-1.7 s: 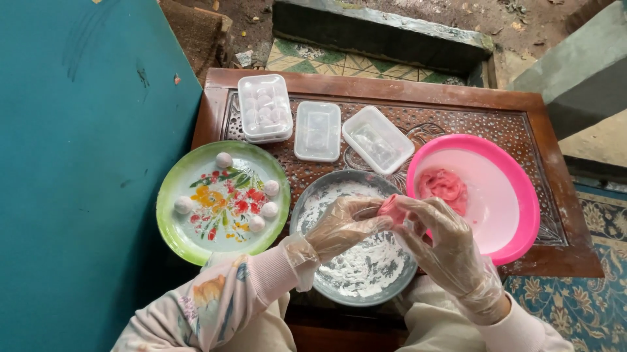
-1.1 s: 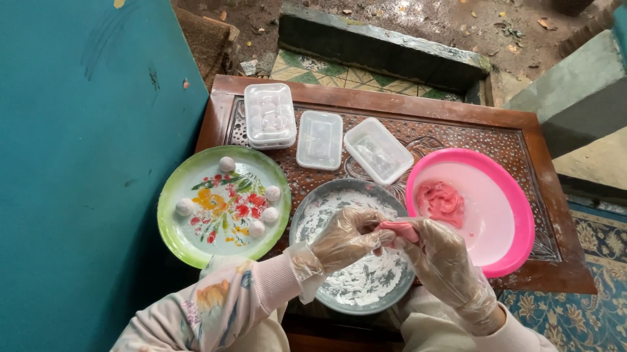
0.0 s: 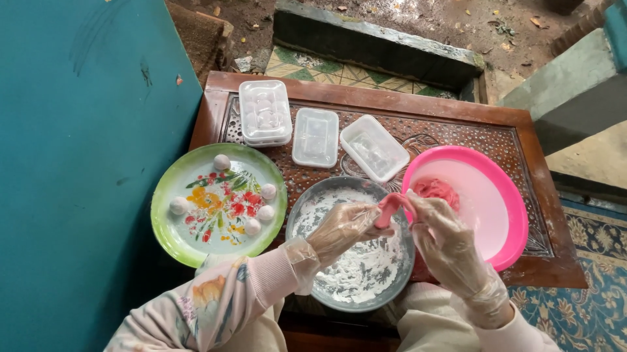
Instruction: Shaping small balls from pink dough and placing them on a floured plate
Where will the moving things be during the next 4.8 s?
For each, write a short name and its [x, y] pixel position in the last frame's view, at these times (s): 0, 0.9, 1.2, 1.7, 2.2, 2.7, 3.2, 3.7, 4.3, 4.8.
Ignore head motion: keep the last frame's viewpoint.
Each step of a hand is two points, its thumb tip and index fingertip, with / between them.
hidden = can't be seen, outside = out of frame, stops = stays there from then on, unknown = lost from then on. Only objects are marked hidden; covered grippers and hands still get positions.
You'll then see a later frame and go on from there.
small piece of pink dough: [391, 206] [396, 228] [402, 227] [414, 219] [391, 210] [393, 220] [400, 226] [404, 223] [386, 227] [396, 234]
left hand: [384, 210]/[388, 215] [391, 244]/[390, 233] [391, 242]/[398, 233] [386, 227]/[398, 228] [382, 214]/[385, 209] [386, 240]/[394, 219] [400, 237]/[401, 236] [394, 232]/[399, 234] [391, 214]/[396, 222] [402, 245]/[405, 236]
right hand: [410, 222]/[400, 195] [388, 234]/[389, 224] [411, 224]/[400, 226] [449, 195]/[439, 212] [397, 224]/[389, 203] [383, 236]/[392, 202] [398, 216]/[389, 234] [428, 201]/[420, 224] [398, 234]/[385, 227] [389, 250]/[386, 215]

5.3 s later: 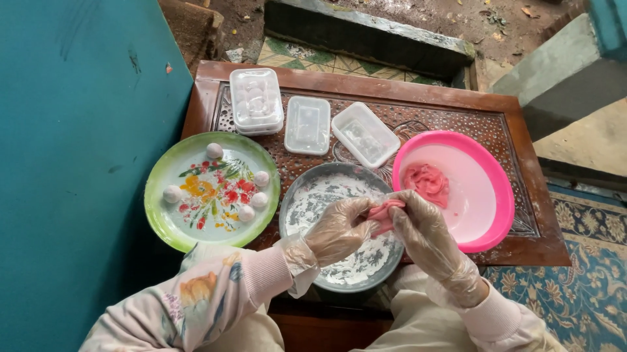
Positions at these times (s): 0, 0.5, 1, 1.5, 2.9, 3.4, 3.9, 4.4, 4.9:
small piece of pink dough: [383, 212] [406, 215] [396, 204] [397, 221] [392, 202] [390, 216] [389, 228] [404, 228] [402, 204]
left hand: [379, 218]/[381, 217] [380, 224]/[390, 227] [383, 213]/[390, 220] [390, 241]/[400, 220] [380, 210]/[388, 216] [380, 227]/[392, 214] [384, 234]/[390, 234] [386, 245]/[393, 249] [384, 218]/[389, 221]
right hand: [383, 208]/[375, 208] [435, 190]/[431, 202] [407, 216]/[403, 197] [384, 238]/[400, 187] [412, 217]/[401, 196] [381, 240]/[393, 190] [380, 241]/[382, 222] [422, 204]/[415, 222] [421, 201]/[410, 198]

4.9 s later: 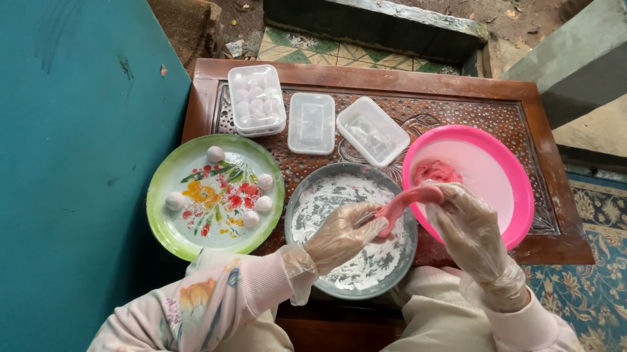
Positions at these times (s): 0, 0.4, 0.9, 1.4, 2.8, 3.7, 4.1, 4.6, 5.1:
small piece of pink dough: [404, 201] [387, 208] [396, 226] [405, 221] [391, 227] [408, 209] [394, 202] [394, 223] [406, 218]
left hand: [385, 217]/[391, 219] [386, 224]/[392, 209] [389, 239]/[395, 232] [387, 232]/[396, 234] [387, 235]/[393, 228] [380, 227]/[391, 214] [384, 211]/[390, 205] [388, 230]/[395, 220] [386, 226]/[392, 223]
right hand: [422, 200]/[412, 195] [392, 227]/[391, 197] [384, 238]/[384, 224] [424, 199]/[408, 227] [382, 244]/[380, 217] [438, 204]/[434, 196] [398, 218]/[394, 184] [373, 249]/[392, 201] [430, 217]/[427, 198]

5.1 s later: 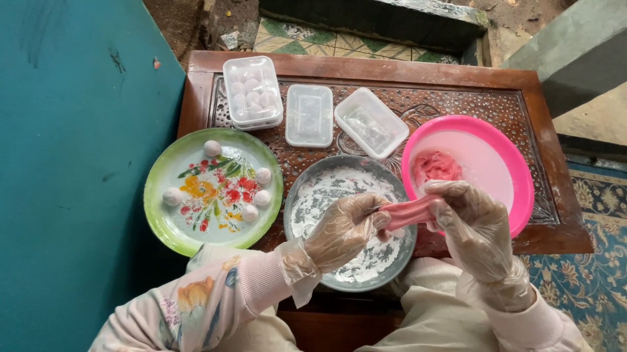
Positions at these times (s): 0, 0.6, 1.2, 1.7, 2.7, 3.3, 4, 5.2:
small piece of pink dough: [408, 212] [402, 198] [389, 198] [394, 216] [411, 204] [389, 208] [398, 213] [387, 197]
left hand: [388, 221]/[393, 217] [378, 214]/[386, 208] [381, 214]/[388, 198] [385, 228]/[393, 218] [392, 223]/[399, 225] [400, 224]/[398, 216] [397, 223]/[397, 221] [391, 201]/[395, 206]
right hand: [432, 212]/[429, 192] [440, 200]/[432, 178] [393, 226]/[396, 191] [384, 234]/[393, 200] [437, 192]/[443, 170] [387, 215]/[387, 190] [390, 220]/[387, 205] [401, 218]/[386, 186]

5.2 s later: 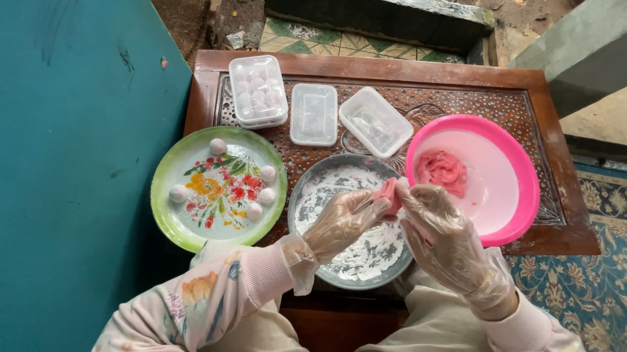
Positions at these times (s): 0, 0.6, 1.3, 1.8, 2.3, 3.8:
small piece of pink dough: [390, 195] [395, 213] [413, 217] [423, 210] [396, 187] [415, 209]
left hand: [394, 199]/[398, 204] [391, 221]/[397, 219] [395, 222]/[400, 221] [382, 214]/[393, 210] [377, 192]/[385, 196] [393, 223]/[402, 224]
right hand: [404, 216]/[389, 183] [389, 231]/[396, 195] [418, 227]/[425, 216] [472, 197]/[459, 207] [413, 202]/[400, 184] [442, 196]/[435, 189]

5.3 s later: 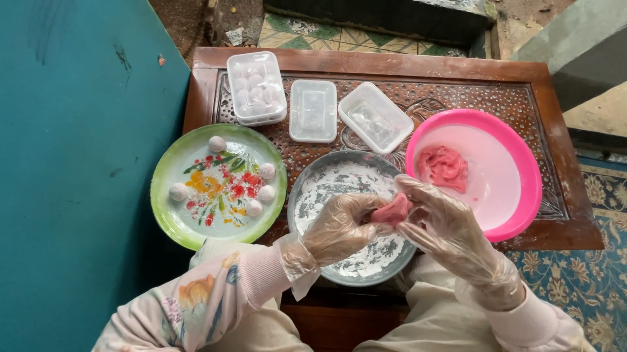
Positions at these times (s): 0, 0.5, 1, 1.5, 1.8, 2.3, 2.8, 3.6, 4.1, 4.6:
small piece of pink dough: [392, 210] [394, 223] [410, 212] [407, 191] [392, 192] [397, 205] [397, 216] [404, 192] [390, 194] [393, 212]
left hand: [393, 231]/[398, 212] [400, 234]/[389, 222] [392, 228]/[397, 225] [389, 224]/[396, 217] [386, 209]/[391, 205] [396, 221]/[401, 199] [396, 231]/[398, 231] [390, 213]/[398, 220] [393, 207]/[391, 209] [390, 220]/[389, 213]
right hand: [392, 228]/[396, 181] [382, 234]/[393, 216] [435, 188]/[429, 193] [427, 208]/[428, 176] [404, 205]/[393, 181] [384, 215]/[404, 179] [387, 210]/[394, 216] [418, 190]/[415, 182] [399, 210]/[397, 193] [381, 214]/[382, 203]

